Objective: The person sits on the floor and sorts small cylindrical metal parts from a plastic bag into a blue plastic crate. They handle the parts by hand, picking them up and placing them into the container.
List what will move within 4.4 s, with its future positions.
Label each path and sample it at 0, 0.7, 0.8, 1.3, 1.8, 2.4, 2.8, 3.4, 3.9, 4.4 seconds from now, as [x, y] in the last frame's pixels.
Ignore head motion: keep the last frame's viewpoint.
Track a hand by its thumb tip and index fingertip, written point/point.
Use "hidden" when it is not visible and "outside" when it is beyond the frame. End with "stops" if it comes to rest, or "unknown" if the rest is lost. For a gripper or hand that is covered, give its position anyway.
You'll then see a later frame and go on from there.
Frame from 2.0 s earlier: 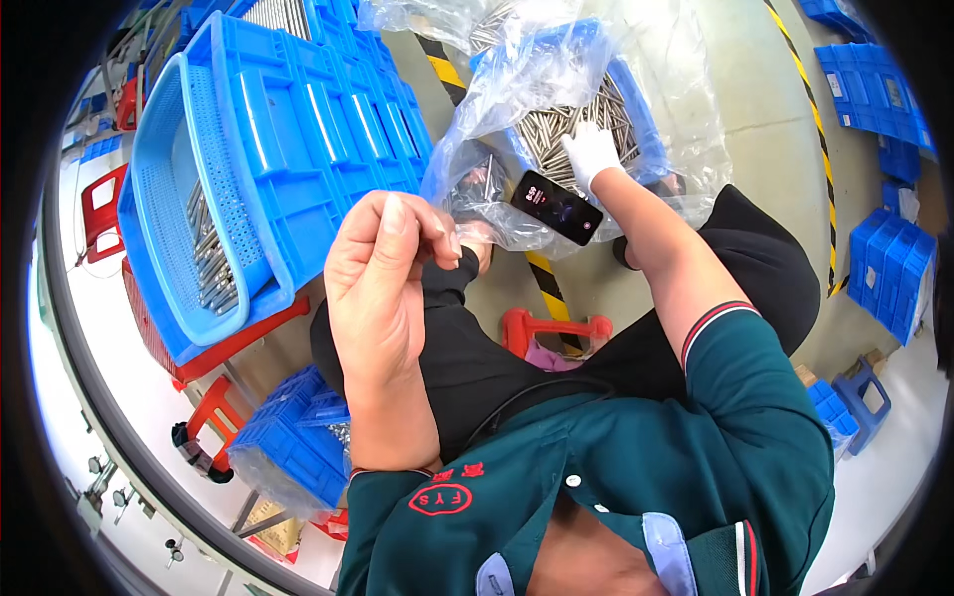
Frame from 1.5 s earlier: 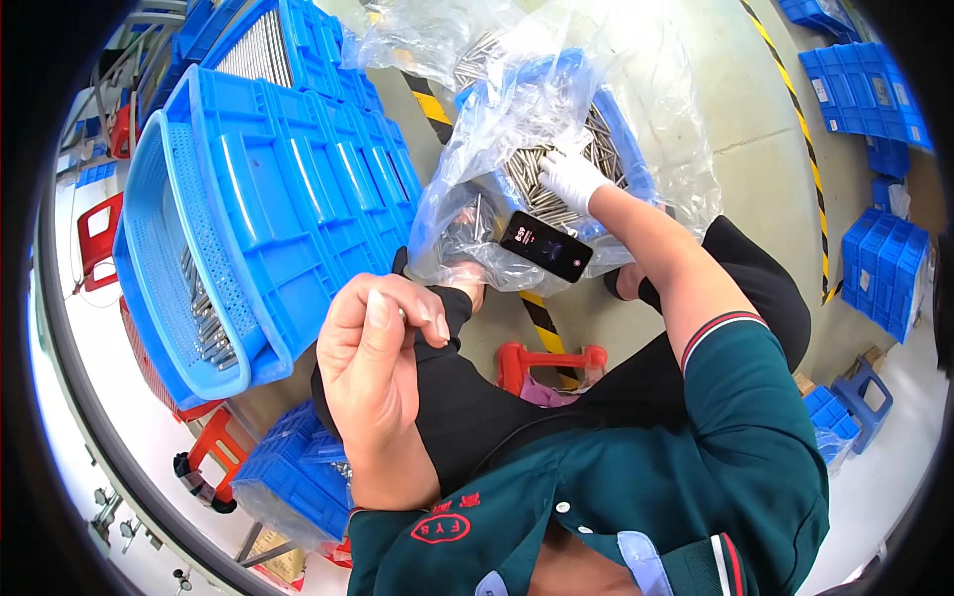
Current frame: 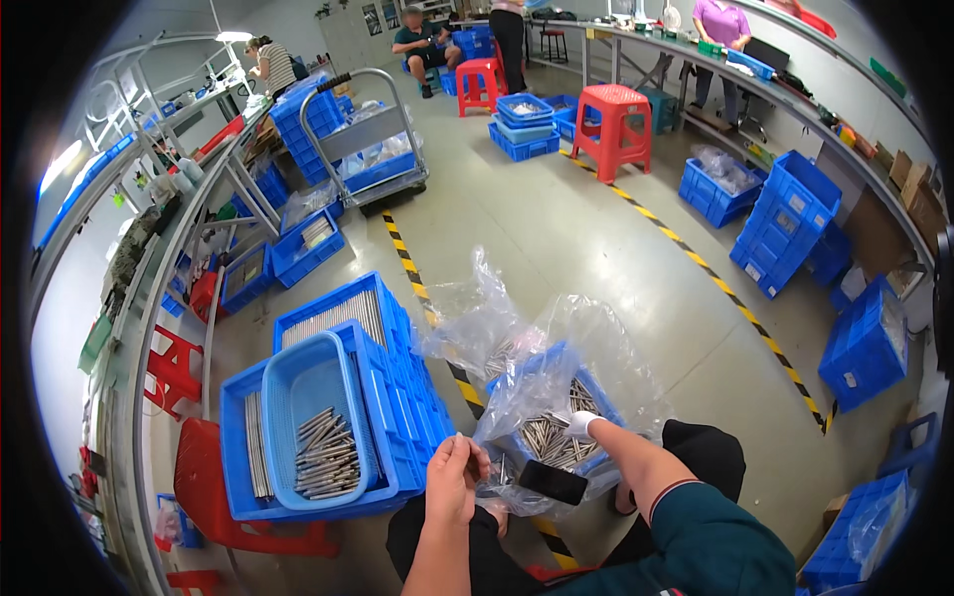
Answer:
bunch of cylindrical metal rods: hidden [521, 413] [521, 417] [538, 407] [535, 452] [533, 461] [551, 426] [562, 410] [557, 423] [563, 417]
left hand: [461, 437]/[475, 452] [469, 405]/[488, 408] [474, 406]/[492, 410] [487, 400]/[503, 407] [509, 393]/[521, 409] [495, 399]/[510, 415] [491, 405]/[501, 412] [524, 415]/[533, 423] [521, 419]/[527, 428] [532, 420]/[533, 426]
right hand: [565, 436]/[570, 431] [499, 423]/[500, 417] [501, 424]/[502, 421] [519, 415]/[518, 411] [532, 471]/[539, 467] [531, 465]/[541, 476] [551, 431]/[554, 437] [556, 423]/[562, 419] stops

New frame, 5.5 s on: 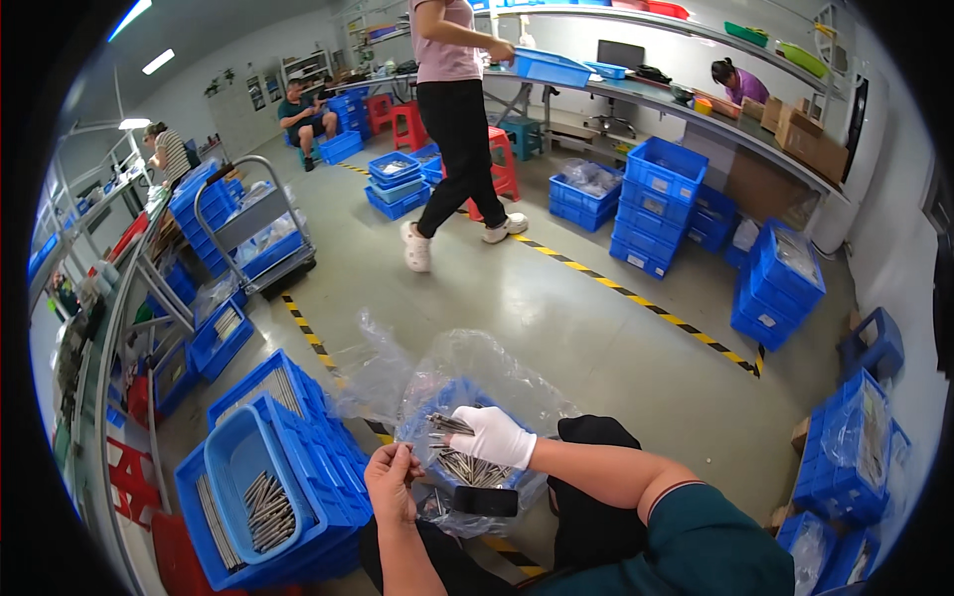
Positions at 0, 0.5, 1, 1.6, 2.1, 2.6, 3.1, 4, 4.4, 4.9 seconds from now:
bunch of cylindrical metal rods: [449, 431] [443, 447] [440, 447] [442, 448] [442, 456] [440, 444] [444, 431] [440, 453] [444, 451] [449, 444]
left hand: [405, 447]/[408, 447] [417, 452]/[421, 456] [421, 453]/[423, 457] [415, 450]/[422, 450] [421, 460]/[427, 459] [425, 453]/[427, 450] [428, 448]/[432, 446] [428, 453]/[429, 459] [430, 452]/[431, 457] [427, 450]/[432, 450]
right hand: [449, 439]/[456, 430] [446, 456]/[452, 446] [450, 456]/[458, 447] [448, 458]/[455, 449] [442, 467]/[445, 460] [442, 454]/[452, 447] [444, 444]/[442, 439] [447, 459]/[459, 450] [446, 459]/[460, 451] [452, 454]/[452, 446]

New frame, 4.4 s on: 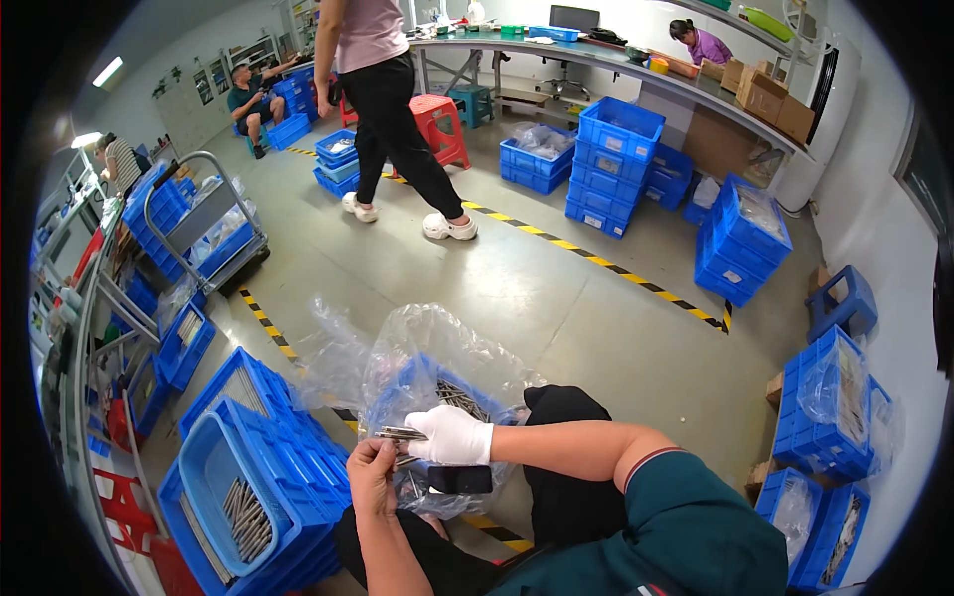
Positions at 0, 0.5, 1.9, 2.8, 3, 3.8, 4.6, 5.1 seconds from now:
left hand: [389, 440]/[391, 445] [386, 439]/[392, 438] [375, 436]/[380, 440] [383, 447]/[387, 451] [387, 444]/[388, 451] [379, 443]/[384, 440] [369, 457]/[378, 459] [374, 449]/[381, 451]
right hand: [406, 446]/[419, 435] [411, 440]/[411, 432] [407, 442]/[407, 436] [409, 455]/[407, 451] [408, 455]/[405, 449] [404, 445]/[402, 449] [401, 464]/[402, 461] [403, 455]/[408, 460]

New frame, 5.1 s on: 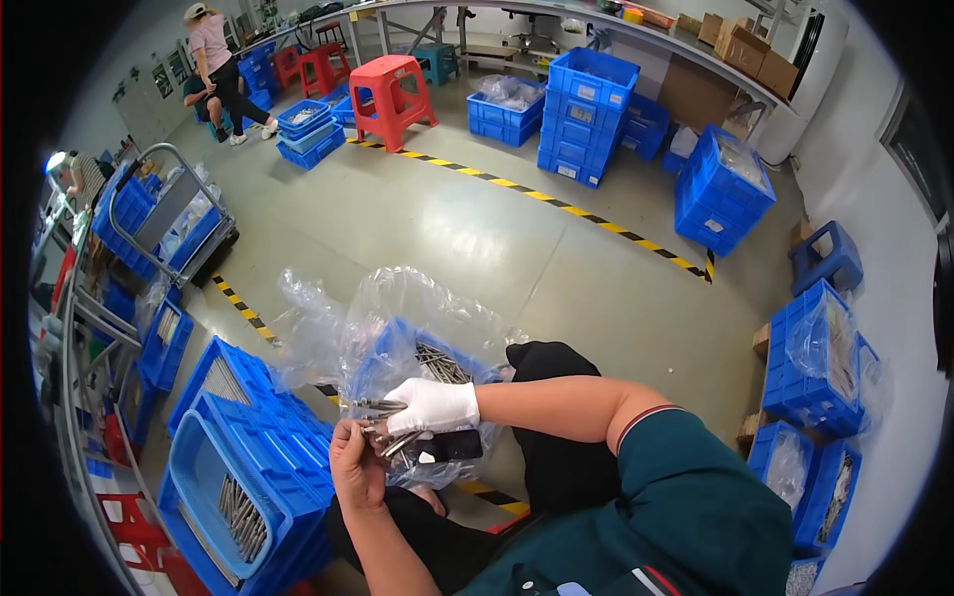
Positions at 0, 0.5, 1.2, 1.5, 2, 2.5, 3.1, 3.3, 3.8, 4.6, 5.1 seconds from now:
bunch of cylindrical metal rods: [382, 416] [385, 419] [391, 416] [389, 419] [391, 415] [388, 407] [394, 404] [393, 404] [395, 397] [395, 408] [395, 417]
left hand: [356, 425]/[363, 426] [329, 426]/[339, 430] [363, 426]/[367, 420] [357, 425]/[366, 421] [357, 424]/[366, 419] [362, 416]/[374, 408] [371, 419]/[382, 410] [373, 419]/[383, 410] [373, 420]/[384, 414] [360, 420]/[370, 413] [360, 420]/[376, 416]
right hand: [385, 429]/[391, 434] [385, 430]/[389, 422] [389, 426]/[386, 422] [386, 430]/[377, 427] [388, 428]/[383, 424] [389, 421]/[380, 415] [390, 413]/[386, 415] [389, 411]/[386, 414] [394, 404]/[396, 407] [386, 411]/[390, 416] [390, 419]/[393, 418]

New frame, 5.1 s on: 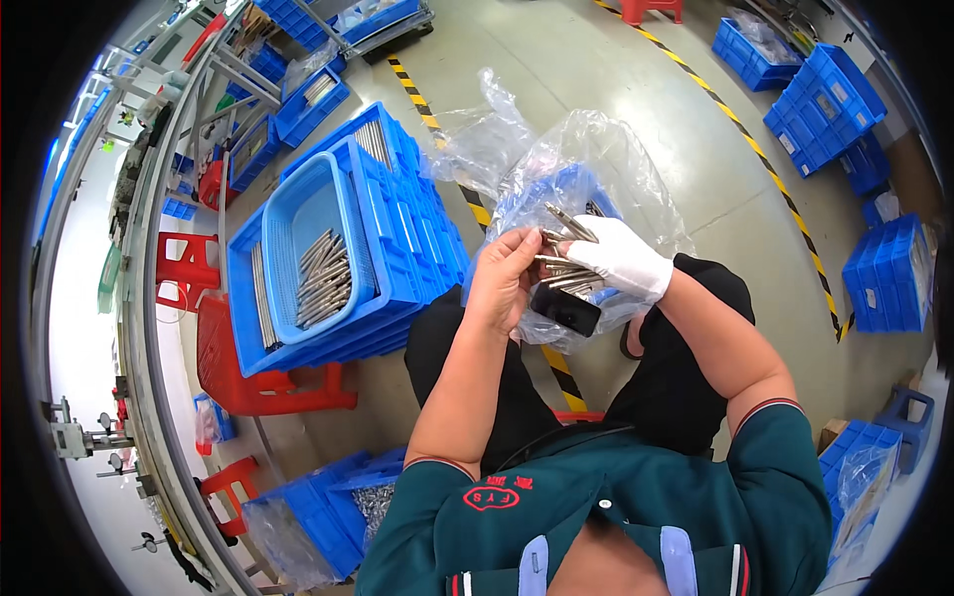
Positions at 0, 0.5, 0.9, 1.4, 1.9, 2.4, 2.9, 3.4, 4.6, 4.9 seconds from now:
bunch of cylindrical metal rods: [568, 249] [570, 248] [573, 244] [570, 251] [569, 256] [568, 245] [565, 250] [560, 264] [557, 264] [562, 270]
left hand: [533, 232]/[549, 238] [539, 239]/[553, 242] [547, 244]/[557, 241] [538, 242]/[549, 247] [536, 241]/[538, 247] [541, 242]/[543, 243] [543, 249]/[545, 249] [532, 243]/[535, 244] [537, 248]/[535, 256] [516, 233]/[523, 237]
right hand: [565, 248]/[562, 250] [571, 248]/[569, 244] [567, 251]/[567, 242] [569, 253]/[570, 243] [567, 252]/[561, 245] [563, 244]/[563, 244] [562, 252]/[561, 245] [558, 266]/[561, 260] [558, 265]/[555, 255] [557, 272]/[560, 270]

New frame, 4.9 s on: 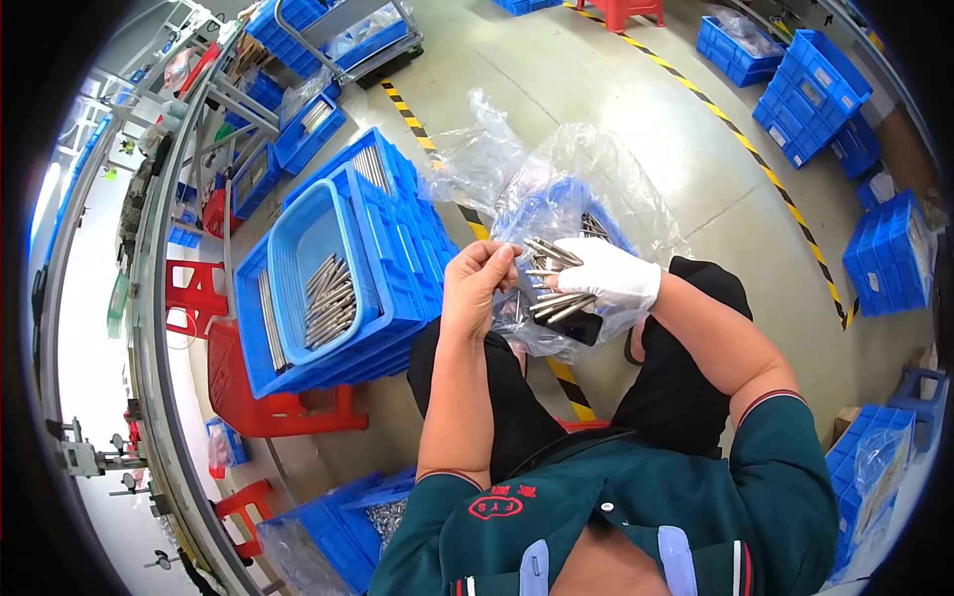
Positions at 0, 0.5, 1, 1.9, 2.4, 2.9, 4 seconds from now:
bunch of cylindrical metal rods: [556, 280] [560, 300] [557, 299] [550, 306] [545, 296] [551, 225] [555, 259]
left hand: [509, 248]/[517, 252] [520, 273]/[524, 267] [506, 260]/[508, 259] [523, 273]/[516, 277] [512, 260]/[512, 262] [521, 245]/[540, 240] [544, 244]/[563, 232]
right hand: [551, 283]/[555, 281] [555, 306]/[544, 301] [551, 306]/[551, 305] [543, 310]/[545, 303] [542, 299]/[543, 297] [557, 226]/[550, 247] [530, 213]/[541, 233]

